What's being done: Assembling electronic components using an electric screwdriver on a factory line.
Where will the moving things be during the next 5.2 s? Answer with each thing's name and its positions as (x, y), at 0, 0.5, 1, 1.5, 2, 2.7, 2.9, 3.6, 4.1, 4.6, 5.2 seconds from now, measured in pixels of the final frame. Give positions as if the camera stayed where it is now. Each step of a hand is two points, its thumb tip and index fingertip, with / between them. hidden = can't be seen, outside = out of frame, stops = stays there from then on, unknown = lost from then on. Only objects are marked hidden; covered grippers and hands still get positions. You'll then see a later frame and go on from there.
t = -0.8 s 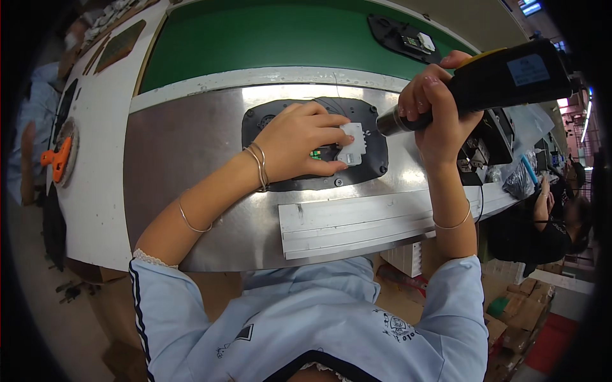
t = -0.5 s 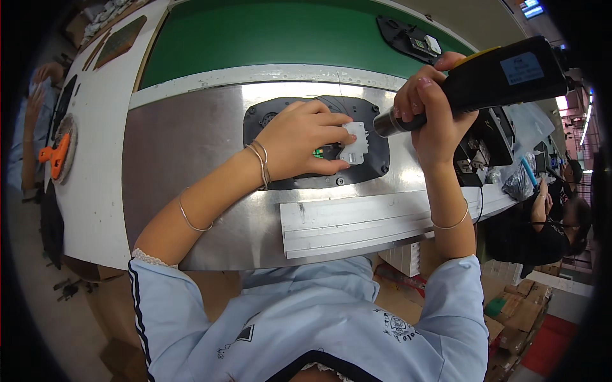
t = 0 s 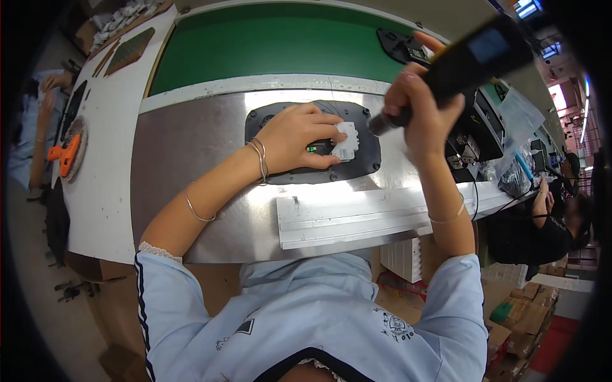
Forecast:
black and yellow electric screwdriver: (456, 71) (548, 157) (516, 136) (458, 94) (453, 96) (531, 138) (523, 134) (429, 77) (416, 68) (438, 70) (523, 132)
left hand: (333, 161)/(337, 141) (332, 160)/(341, 139) (330, 159)/(340, 138) (339, 162)/(345, 141) (340, 162)/(345, 141) (337, 159)/(344, 138) (337, 156)/(347, 135) (350, 159)/(349, 105) (351, 159)/(350, 105) (350, 157)/(350, 105) (345, 155)/(345, 108)
right hand: (405, 70)/(411, 44) (527, 131)/(538, 125) (496, 118)/(503, 97) (411, 85)/(425, 64) (400, 88)/(415, 79) (508, 115)/(520, 109) (501, 115)/(511, 110) (383, 70)/(394, 49) (373, 65)/(383, 51) (387, 67)/(396, 37) (499, 112)/(509, 109)

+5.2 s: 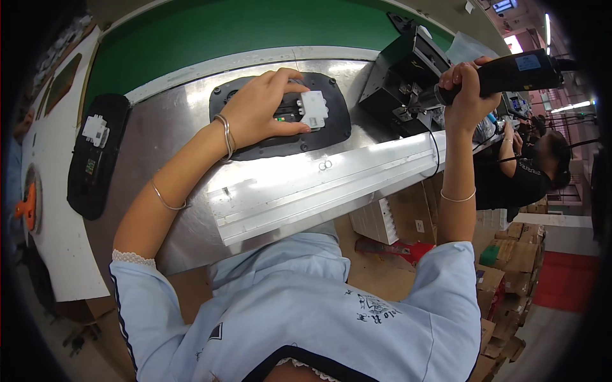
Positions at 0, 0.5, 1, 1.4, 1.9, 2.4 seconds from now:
black and yellow electric screwdriver: (491, 79) (451, 61) (385, 34) (375, 31) (462, 158) (466, 162)
black plastic panel with white module: (281, 115) (278, 114) (274, 114) (276, 115) (279, 100) (279, 6)
left hand: (307, 129)/(298, 81) (308, 128)/(303, 81) (313, 130)/(303, 81) (313, 131)/(304, 80) (306, 113)/(306, 72) (169, 82)/(168, 68)
right hand: (462, 63)/(473, 59) (412, 49)/(416, 18) (339, 36)/(349, 12) (319, 41)/(329, 23) (420, 145)/(438, 117) (435, 153)/(445, 123)

